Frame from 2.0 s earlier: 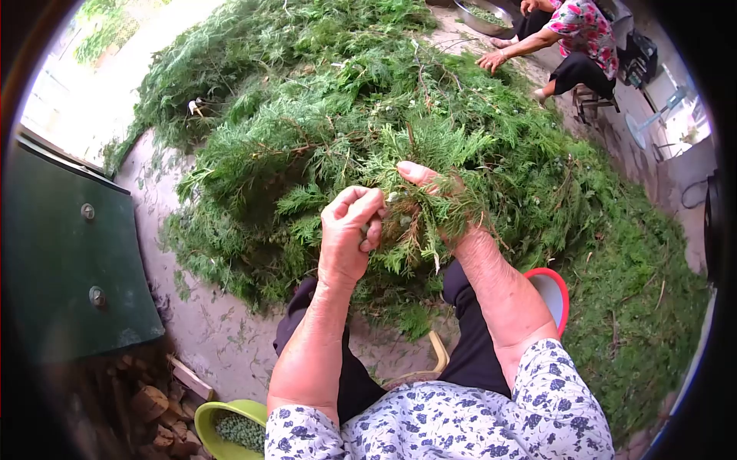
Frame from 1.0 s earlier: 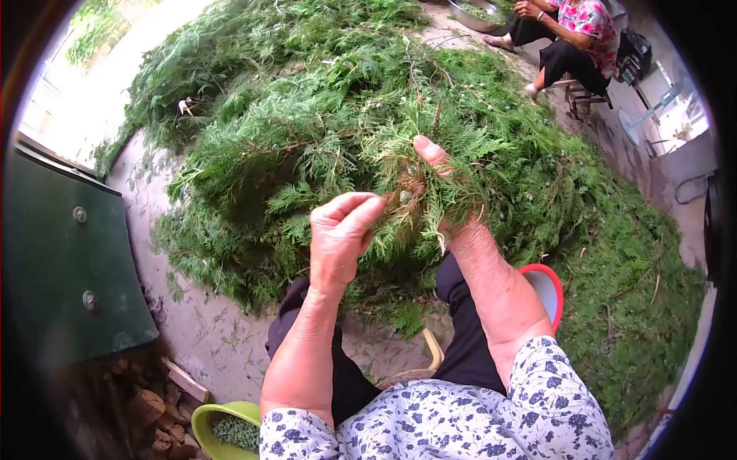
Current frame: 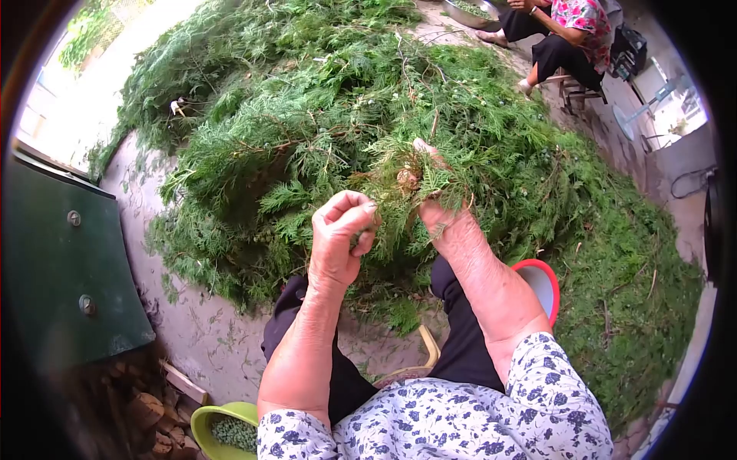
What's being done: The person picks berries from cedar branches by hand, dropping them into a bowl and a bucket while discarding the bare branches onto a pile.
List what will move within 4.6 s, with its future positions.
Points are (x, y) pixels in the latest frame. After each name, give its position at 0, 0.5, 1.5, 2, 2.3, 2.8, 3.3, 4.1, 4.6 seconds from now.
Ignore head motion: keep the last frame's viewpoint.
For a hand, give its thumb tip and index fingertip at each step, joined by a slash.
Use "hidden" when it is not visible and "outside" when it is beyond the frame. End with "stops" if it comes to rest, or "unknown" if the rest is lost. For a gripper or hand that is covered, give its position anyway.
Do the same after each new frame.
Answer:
green cedar branch: (415, 182) (413, 185) (410, 181) (415, 175) (407, 180) (405, 183) (403, 188) (342, 188) (385, 164)
handful of green cedar berries: (356, 239) hidden hidden (364, 233) hidden hidden hidden hidden (290, 243)
left hand: (369, 210)/(368, 203) (389, 203)/(384, 202) (392, 204)/(396, 213) (369, 203)/(377, 198) (391, 202)/(388, 194) (383, 208)/(379, 207) (387, 202)/(385, 194) (358, 226)/(356, 225) (290, 212)/(300, 215)
right hand: (434, 147)/(416, 145) (417, 142)/(402, 151) (415, 149)/(401, 145) (431, 143)/(419, 144) (414, 146)/(401, 152) (412, 151)/(399, 149) (404, 151)/(394, 155) (372, 200)/(368, 180) (380, 174)/(378, 157)

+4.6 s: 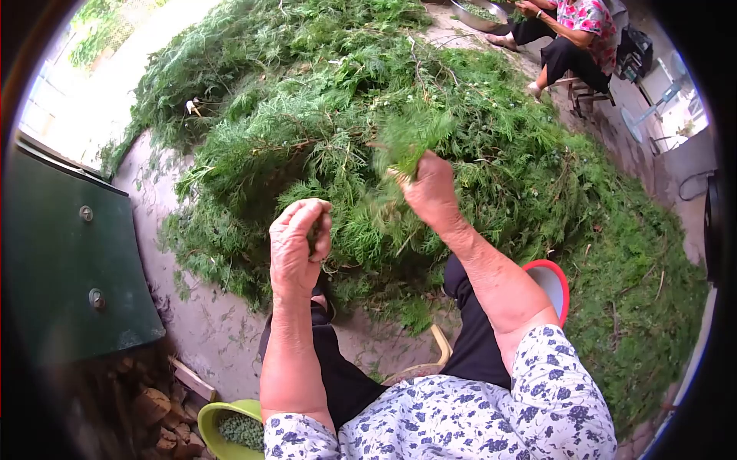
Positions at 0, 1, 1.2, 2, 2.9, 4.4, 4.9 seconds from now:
green cedar branch: (403, 161) (411, 168) (417, 169) (399, 182) (401, 180) (262, 128) hidden
handful of green cedar berries: (313, 233) (285, 217) (287, 217) (297, 215) hidden (228, 242) (246, 230)
left hand: (314, 204)/(323, 207) (273, 185)/(283, 188) unknown
right hand: (399, 171)/(397, 154) (420, 147)/(418, 141) (436, 134)/(433, 137) (393, 195)/(409, 152) (405, 207)/(404, 186) (308, 117)/(313, 121) (440, 184)/(436, 180)

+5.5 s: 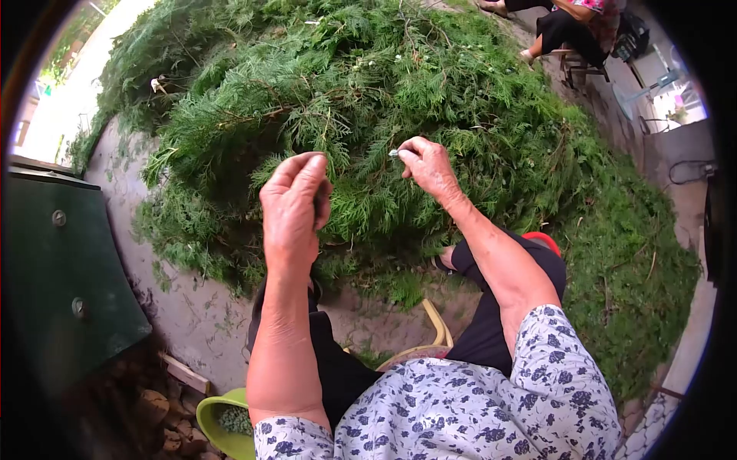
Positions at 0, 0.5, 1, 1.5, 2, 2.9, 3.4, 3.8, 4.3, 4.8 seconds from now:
handful of green cedar berries: hidden hidden (305, 180) (315, 183) (313, 181) (318, 183) (317, 182) (335, 192) (360, 277) (382, 350)
single pale green cedar berry: (394, 153) (380, 200) hidden hidden hidden hidden hidden hidden hidden hidden
small cedar berry cluster: hidden hidden hidden hidden hidden hidden (413, 144) (423, 159) (428, 234) (451, 290)
left hand: (319, 158)/(322, 159) (360, 178)/(363, 184) (296, 150)/(306, 144) (310, 149)/(316, 145) (289, 147)/(313, 149) (300, 149)/(318, 153) (295, 148)/(316, 151) (315, 154)/(335, 160) (407, 243)/(407, 252) (372, 324)/(391, 326)
right hand: (402, 152)/(401, 153) (380, 201)/(380, 203) (433, 147)/(427, 142) (429, 151)/(433, 146) (418, 144)/(422, 138) (400, 142)/(402, 134) (412, 152)/(414, 145) (429, 162)/(425, 151) (438, 231)/(433, 210) (464, 282)/(451, 279)

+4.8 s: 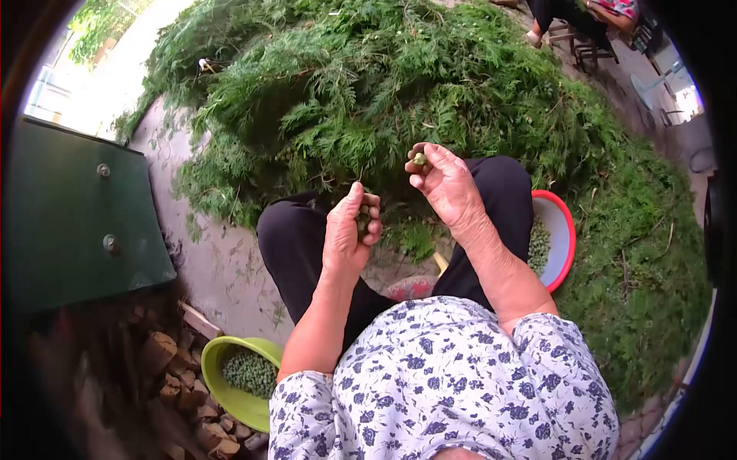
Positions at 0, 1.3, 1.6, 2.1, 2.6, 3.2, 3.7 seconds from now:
handful of green cedar berries: (364, 219) (401, 207) (396, 210) (388, 225) (385, 231) (382, 238) (415, 189)
left hand: (354, 186)/(373, 197) (349, 197)/(386, 166) (321, 195)/(351, 174) (377, 214)/(379, 203) (385, 212)/(381, 206) (363, 189)/(365, 193) (383, 203)/(382, 210)
right hand: (429, 150)/(418, 150) (417, 173)/(382, 184) (419, 172)/(380, 187) (373, 229)/(366, 221) (374, 238)/(369, 223) (375, 221)/(365, 221) (429, 160)/(407, 164)

